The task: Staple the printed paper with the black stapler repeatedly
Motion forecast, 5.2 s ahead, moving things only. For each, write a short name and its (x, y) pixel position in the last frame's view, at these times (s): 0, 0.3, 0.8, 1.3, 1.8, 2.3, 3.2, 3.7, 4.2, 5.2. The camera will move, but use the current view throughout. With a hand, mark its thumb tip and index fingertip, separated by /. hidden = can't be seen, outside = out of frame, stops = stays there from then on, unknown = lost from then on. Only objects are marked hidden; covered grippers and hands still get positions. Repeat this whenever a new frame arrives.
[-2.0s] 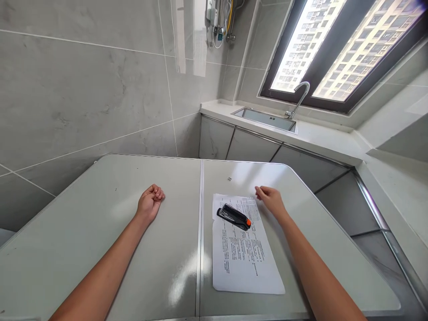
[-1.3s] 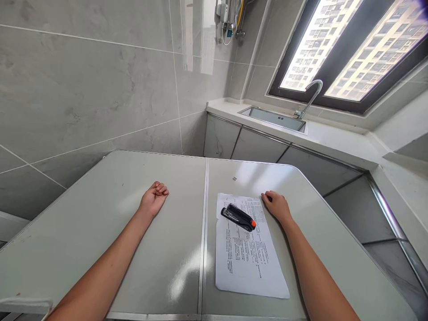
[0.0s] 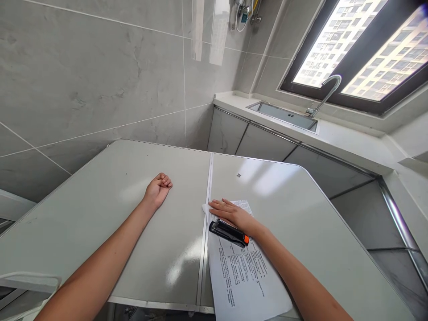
black stapler with orange button: (229, 233) (228, 234) (233, 230) (233, 230) (233, 230) (235, 230) (170, 213) stops
printed white paper: (241, 259) (240, 260) (241, 256) (245, 258) (247, 258) (247, 257) (174, 233) (168, 230) stops
small strip of staples: (239, 175) (239, 175) (239, 175) (239, 175) (239, 175) (239, 175) (239, 175) (239, 175) (235, 176) (180, 171)
left hand: (168, 185)/(162, 179) (167, 185)/(162, 179) (205, 208)/(211, 198) (216, 217)/(217, 212) (216, 219)/(221, 216) (213, 217)/(221, 218) (166, 190)/(167, 187) (165, 182)/(167, 180) (163, 183)/(165, 180) (167, 184)/(171, 182)
right hand: (220, 218)/(208, 211) (218, 217)/(207, 205) (226, 212)/(218, 204) (229, 215)/(222, 211) (234, 210)/(227, 206) (240, 226)/(233, 219) (168, 220)/(165, 206) (215, 185)/(213, 183) (239, 176)/(234, 178) (219, 174)/(217, 172)

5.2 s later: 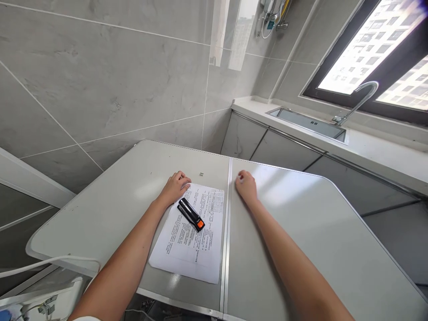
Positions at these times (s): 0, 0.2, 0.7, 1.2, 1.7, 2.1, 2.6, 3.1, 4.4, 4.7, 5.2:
black stapler with orange button: (191, 214) (191, 214) (191, 214) (191, 214) (191, 214) (191, 214) (191, 214) (191, 214) (224, 219) stops
printed white paper: (192, 231) (192, 231) (192, 231) (192, 231) (192, 231) (192, 231) (192, 231) (193, 227) (227, 235) stops
left hand: (189, 185)/(192, 184) (188, 184)/(191, 185) (189, 184)/(193, 186) (189, 184)/(190, 186) (189, 183)/(187, 182) (185, 179)/(188, 180) (193, 186)/(195, 186) (192, 183)/(192, 185) (209, 225)/(210, 208) (214, 226)/(214, 210) (213, 225)/(210, 213)
right hand: (239, 179)/(237, 177) (263, 189)/(262, 190) (264, 195)/(261, 197) (265, 197)/(263, 198) (265, 196)/(263, 198) (264, 197)/(260, 198) (256, 199)/(253, 200) (221, 215)/(226, 212) (243, 216)/(242, 211) (228, 224)/(226, 217) (235, 217)/(235, 215)

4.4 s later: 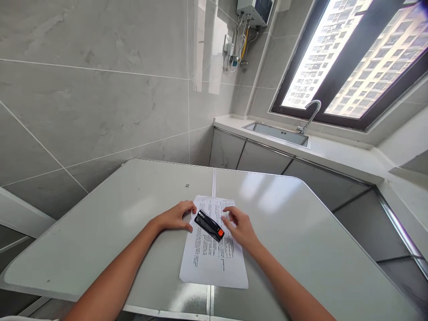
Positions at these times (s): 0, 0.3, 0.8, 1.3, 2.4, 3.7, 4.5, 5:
black stapler with orange button: (209, 226) (208, 225) (210, 223) (210, 223) (201, 208) (204, 218) (215, 228) (215, 228)
small strip of staples: (187, 185) (187, 185) (187, 185) (187, 185) (187, 185) (187, 185) (187, 185) (187, 194)
small strip of staples: hidden hidden hidden hidden (185, 205) (192, 201) (245, 190) (242, 190)
left hand: (195, 232)/(195, 216) (199, 232)/(200, 218) (198, 232)/(195, 221) (197, 230)/(192, 222) (188, 194)/(197, 196) (194, 204)/(190, 202) (188, 200)/(189, 194) (186, 192)/(191, 193)
right hand: (224, 219)/(224, 215) (213, 229)/(210, 223) (218, 221)/(218, 219) (227, 220)/(236, 231) (200, 217)/(191, 214) (196, 206)/(190, 202) (247, 191)/(243, 191) (246, 191)/(241, 192)

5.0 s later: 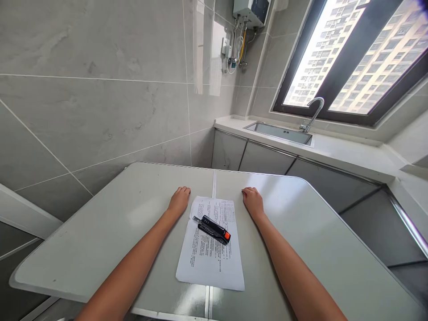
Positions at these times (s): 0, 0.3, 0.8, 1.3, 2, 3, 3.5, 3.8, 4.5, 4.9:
black stapler with orange button: (214, 230) (214, 230) (214, 230) (214, 230) (214, 229) (212, 228) (214, 227) (247, 207) (241, 223) (239, 221)
small strip of staples: (187, 196) (186, 202) (192, 206) (198, 219) hidden hidden hidden hidden hidden hidden
left hand: (186, 194)/(191, 194) (186, 198)/(188, 200) (193, 208)/(194, 205) (197, 219)/(200, 219) (199, 221)/(201, 222) (197, 223)/(198, 226) (201, 219)/(197, 218) (205, 230)/(211, 217) (211, 240)/(227, 231) (213, 242)/(229, 229)
right hand: (246, 192)/(241, 193) (247, 192)/(244, 192) (244, 203)/(245, 210) (234, 209)/(237, 216) (216, 226)/(219, 227) (212, 233)/(210, 226) (211, 231)/(211, 222) (245, 207)/(246, 204) (239, 224)/(230, 214) (238, 223)/(228, 214)

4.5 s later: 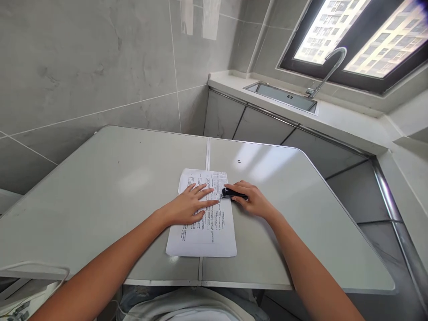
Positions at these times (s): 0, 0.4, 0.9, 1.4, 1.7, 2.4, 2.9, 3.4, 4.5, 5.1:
black stapler with orange button: (235, 193) (233, 192) (231, 196) (229, 197) (230, 199) (243, 187) (220, 184) (218, 195) (234, 200) (234, 200)
printed white paper: (203, 214) (204, 217) (206, 220) (206, 221) (206, 220) (204, 218) (202, 215) (225, 215) (240, 218) (240, 218)
left hand: (203, 211)/(220, 202) (205, 213)/(222, 201) (208, 213)/(221, 200) (208, 214)/(222, 200) (208, 213)/(222, 200) (206, 214)/(218, 198) (178, 169)/(175, 180) (155, 159)/(151, 171) (127, 155)/(149, 146) (129, 155)/(150, 149)
right hand: (234, 196)/(224, 186) (232, 194)/(222, 186) (232, 196)/(219, 185) (230, 197)/(215, 186) (231, 199)/(213, 187) (243, 190)/(243, 182) (223, 190)/(225, 187) (223, 202)/(222, 198) (256, 173)/(259, 179) (256, 174)/(259, 180)

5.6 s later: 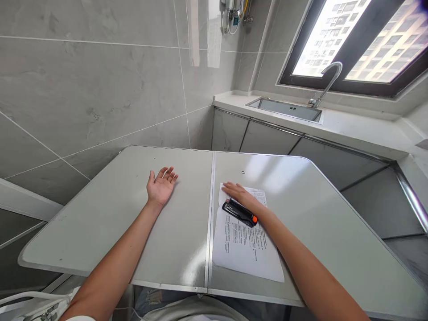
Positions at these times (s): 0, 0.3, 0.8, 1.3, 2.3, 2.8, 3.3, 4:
black stapler with orange button: (240, 212) (236, 219) (235, 218) (233, 221) (176, 210) (168, 209) stops
printed white paper: (245, 232) (243, 237) (243, 236) (241, 239) (178, 226) (172, 224) stops
small strip of staples: (243, 171) (243, 171) (243, 171) (243, 171) (243, 171) (243, 171) (238, 174) (181, 169)
left hand: (153, 169)/(165, 169) (156, 170)/(167, 170) (163, 171)/(171, 172) (164, 171)/(172, 172) (152, 169)/(156, 170) (158, 171)/(158, 173) stops
right hand: (228, 198)/(221, 190) (223, 204)/(213, 194) (229, 200)/(221, 191) (218, 208)/(206, 201) (167, 197)/(163, 187) (195, 180)/(188, 176) (244, 175)/(236, 175) (189, 171)/(182, 170)

